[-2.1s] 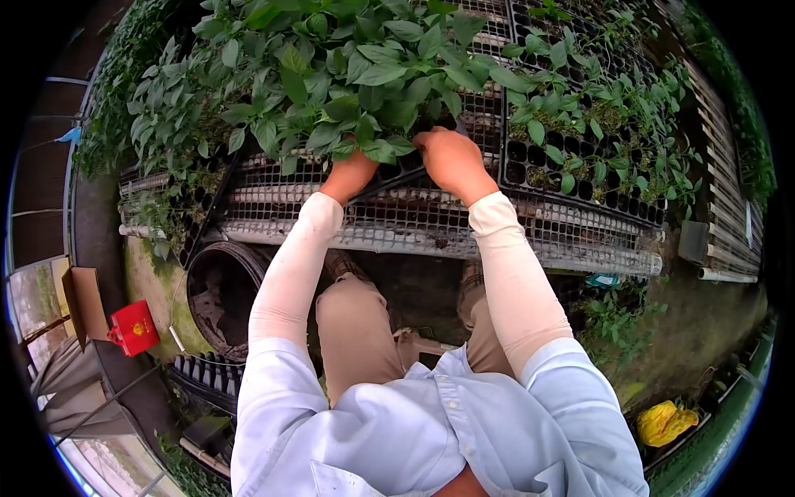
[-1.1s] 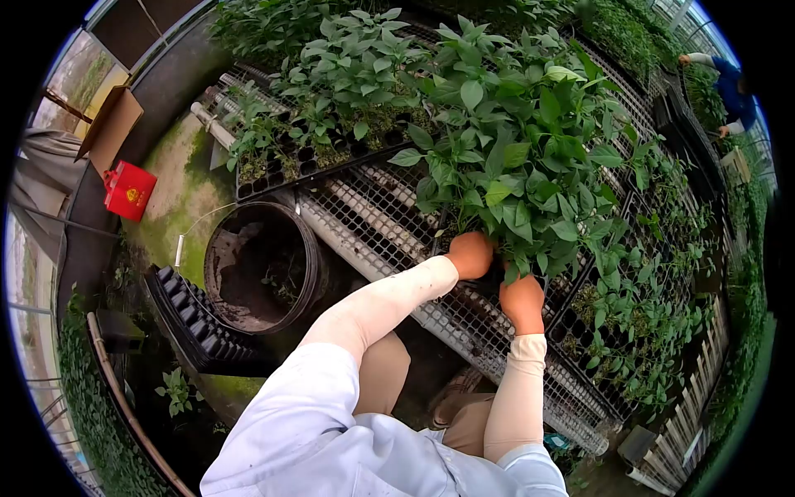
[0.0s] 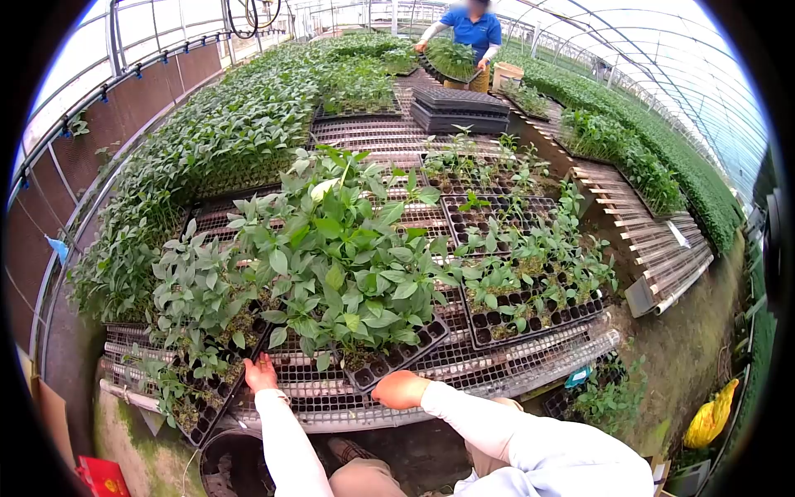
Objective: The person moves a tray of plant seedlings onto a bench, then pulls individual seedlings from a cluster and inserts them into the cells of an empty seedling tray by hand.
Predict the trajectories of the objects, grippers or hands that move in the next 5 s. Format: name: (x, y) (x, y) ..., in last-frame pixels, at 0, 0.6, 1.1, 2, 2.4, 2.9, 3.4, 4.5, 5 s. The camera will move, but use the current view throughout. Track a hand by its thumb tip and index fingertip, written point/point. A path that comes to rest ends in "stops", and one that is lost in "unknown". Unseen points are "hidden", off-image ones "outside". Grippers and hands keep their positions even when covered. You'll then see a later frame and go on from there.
black tray of patchy gray-green seedlings: (211, 329) (218, 355) (223, 346) stops
leafy seedling with root plug: hidden hidden hidden (281, 361) (363, 367) (431, 299) (418, 301) hidden hidden
left hand: (242, 357)/(250, 352) (228, 400)/(233, 399) (227, 395)/(231, 397) (229, 386)/(228, 380) (222, 379)/(226, 373) (253, 361)/(257, 358) (263, 364)/(270, 362) (237, 388)/(234, 378) (228, 389)/(213, 379)
right hand: (389, 400)/(385, 400) (389, 402)/(386, 401) (385, 399)/(378, 395) (287, 387)/(288, 383) (344, 395)/(345, 393) (417, 325)/(423, 322) (414, 329)/(418, 322) (269, 358)/(266, 349) (258, 359)/(257, 355)

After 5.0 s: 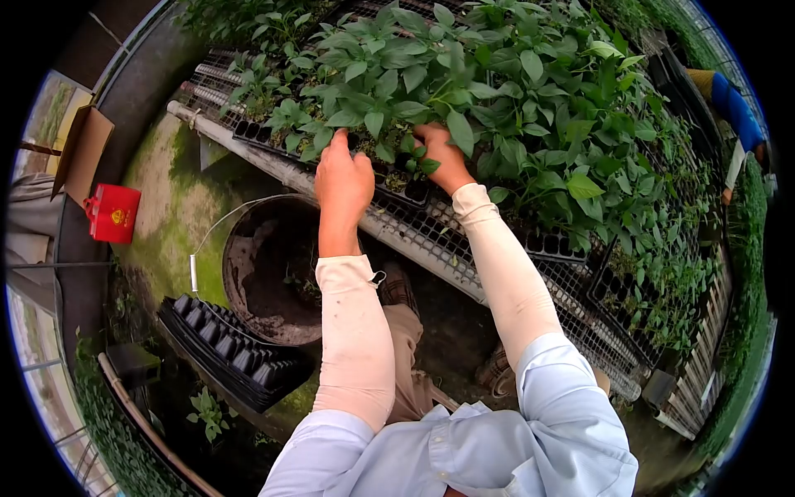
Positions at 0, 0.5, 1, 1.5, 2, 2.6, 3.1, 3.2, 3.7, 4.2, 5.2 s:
leafy seedling with root plug: (429, 109) (399, 109) (565, 230) (637, 256) (611, 221) (605, 226) (610, 220) (610, 221) hidden hidden hidden
left hand: (358, 152)/(344, 131) (359, 152)/(347, 135) (407, 150)/(405, 136) (477, 184)/(477, 167) (476, 182)/(476, 166) (475, 182)/(474, 165) (476, 183)/(473, 167) (476, 181)/(472, 165) (437, 195)/(434, 192) (384, 167)/(365, 128) (393, 159)/(380, 143)
right hand: (412, 141)/(411, 136) (394, 143)/(397, 140) (505, 231)/(502, 226) (611, 251)/(609, 250) (585, 237)/(587, 234) (582, 248)/(588, 245) (593, 252)/(591, 241) (591, 253)/(588, 240) (586, 271)/(583, 254) (474, 185)/(466, 167) (424, 99)/(428, 101)

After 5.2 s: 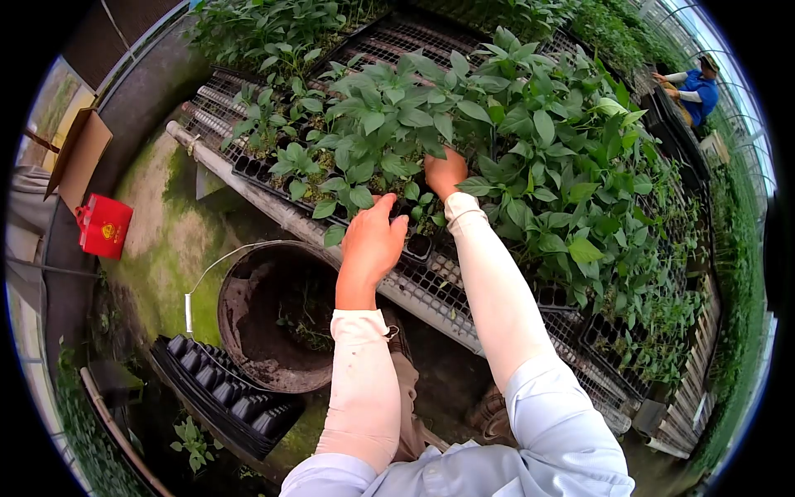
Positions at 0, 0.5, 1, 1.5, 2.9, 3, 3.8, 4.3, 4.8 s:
leafy seedling with root plug: (435, 130) (503, 193) (607, 325) (593, 293) (578, 287) (577, 284) hidden hidden hidden
leafy seedling with root plug: hidden hidden hidden hidden hidden hidden (459, 128) (476, 129) (587, 320)
left hand: (404, 220)/(390, 200) (410, 221)/(398, 201) (460, 246)/(453, 223) (483, 245)/(474, 222) (475, 251)/(469, 228) (477, 251)/(469, 228) (401, 216)/(381, 177) (407, 215)/(397, 189) (431, 233)/(423, 211)
right hand: (430, 151)/(434, 153) (455, 205)/(458, 203) (567, 317)/(564, 319) (564, 305)/(562, 297) (548, 300)/(552, 300) (548, 300)/(549, 302) (434, 158)/(444, 157) (442, 150)/(442, 154) (538, 316)/(533, 311)

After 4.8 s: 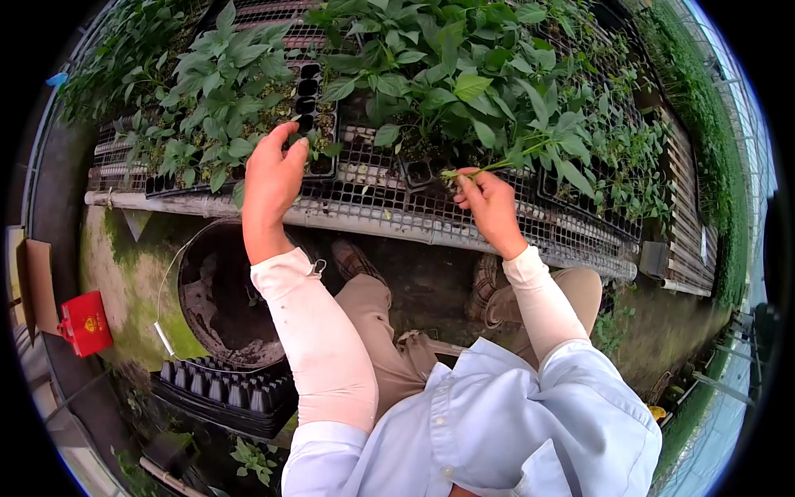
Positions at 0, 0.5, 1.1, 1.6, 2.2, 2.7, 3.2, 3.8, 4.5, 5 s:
black tray of dense tall seedlings: (447, 72) (447, 72) (447, 72) (447, 72) (447, 72) (447, 72) (447, 72) (444, 70) (446, 75) (431, 61)
leafy seedling with root plug: (515, 159) (493, 134) (511, 142) (511, 142) (511, 142) (511, 142) (511, 142) hidden hidden hidden
leafy seedling with root plug: hidden hidden hidden (273, 61) (250, 58) (419, 138) (436, 138) (425, 135) hidden hidden
left hand: (302, 143)/(291, 129) (301, 147)/(291, 130) (260, 155)/(216, 135) (265, 148)/(233, 132) (266, 147)/(247, 133) (282, 147)/(272, 137) (379, 157)/(381, 144) (422, 176)/(418, 159) (436, 201)/(443, 176) (384, 185)/(383, 176)
right hand: (463, 178)/(457, 175) (460, 161)/(462, 162) (305, 102)/(298, 100) (274, 92)/(279, 92) (265, 99)/(267, 96) (395, 171)/(397, 164) (428, 175)/(429, 168) (442, 167)/(439, 165) (452, 191)/(449, 186) (481, 179)/(476, 182)

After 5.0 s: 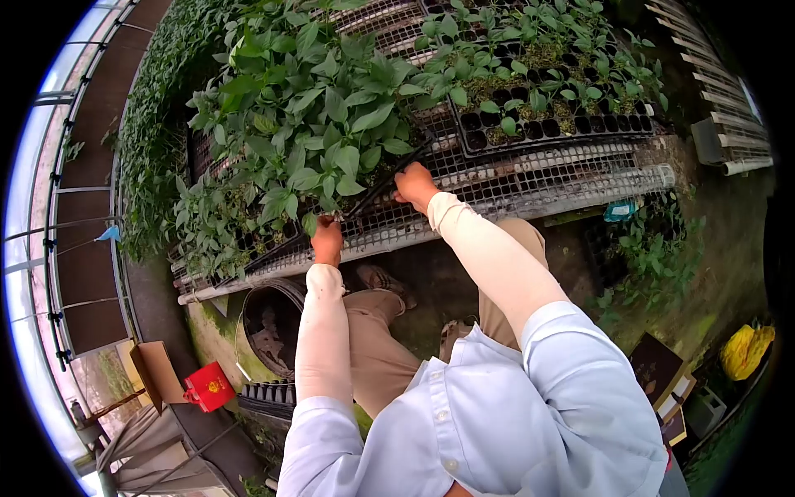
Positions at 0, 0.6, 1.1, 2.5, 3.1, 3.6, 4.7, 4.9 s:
black tray of dense tall seedlings: (304, 118) (287, 112) (286, 126) (369, 128) (370, 106) (380, 100) (398, 108) (384, 123)
left hand: (333, 223)/(332, 215) (311, 208)/(315, 212) (307, 233)/(309, 230) (390, 270)/(386, 266) (382, 289)/(384, 285) (388, 278)/(386, 274) (354, 270)/(358, 261) (323, 238)/(324, 230)
right hand: (391, 181)/(395, 183) (366, 145)/(371, 150) (356, 202)/(357, 208) (454, 221)/(450, 224) (473, 223)/(465, 231) (473, 217)/(467, 226) (480, 240)/(471, 242) (475, 245)/(469, 245)

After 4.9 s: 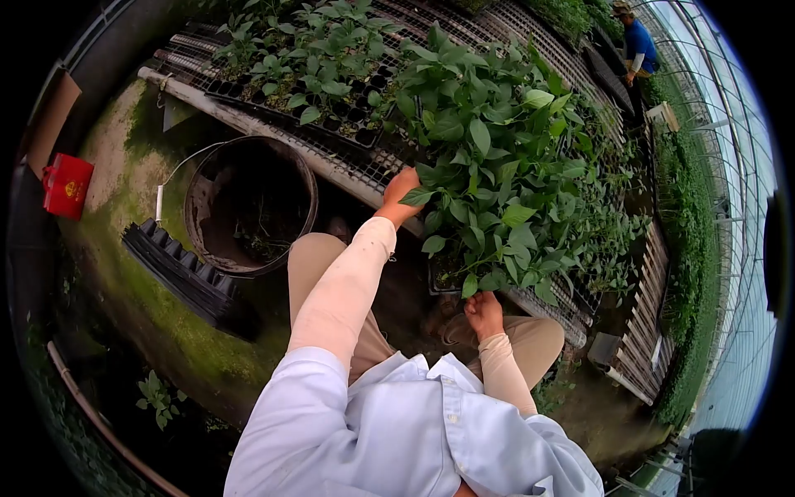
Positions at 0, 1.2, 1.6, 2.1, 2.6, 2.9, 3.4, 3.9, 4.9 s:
black tray of dense tall seedlings: (487, 162) (496, 167) (487, 165) (476, 178) (479, 183) (481, 185) (546, 222) (566, 259) (584, 195)
left hand: (424, 183)/(424, 178) (447, 196)/(455, 188) (417, 173)/(428, 171) (396, 145)/(395, 148) (414, 136)/(412, 139) (437, 119)/(433, 120) (470, 85)/(462, 84) (459, 97)/(453, 79) (532, 112)/(534, 107)
right hand: (483, 287)/(480, 284) (482, 284)/(477, 284) (486, 293)/(485, 295) (480, 304)/(481, 299) (498, 305)/(499, 303) (520, 315)/(519, 313) (573, 373)/(575, 374) (590, 408)/(596, 394) (605, 301)/(605, 300)

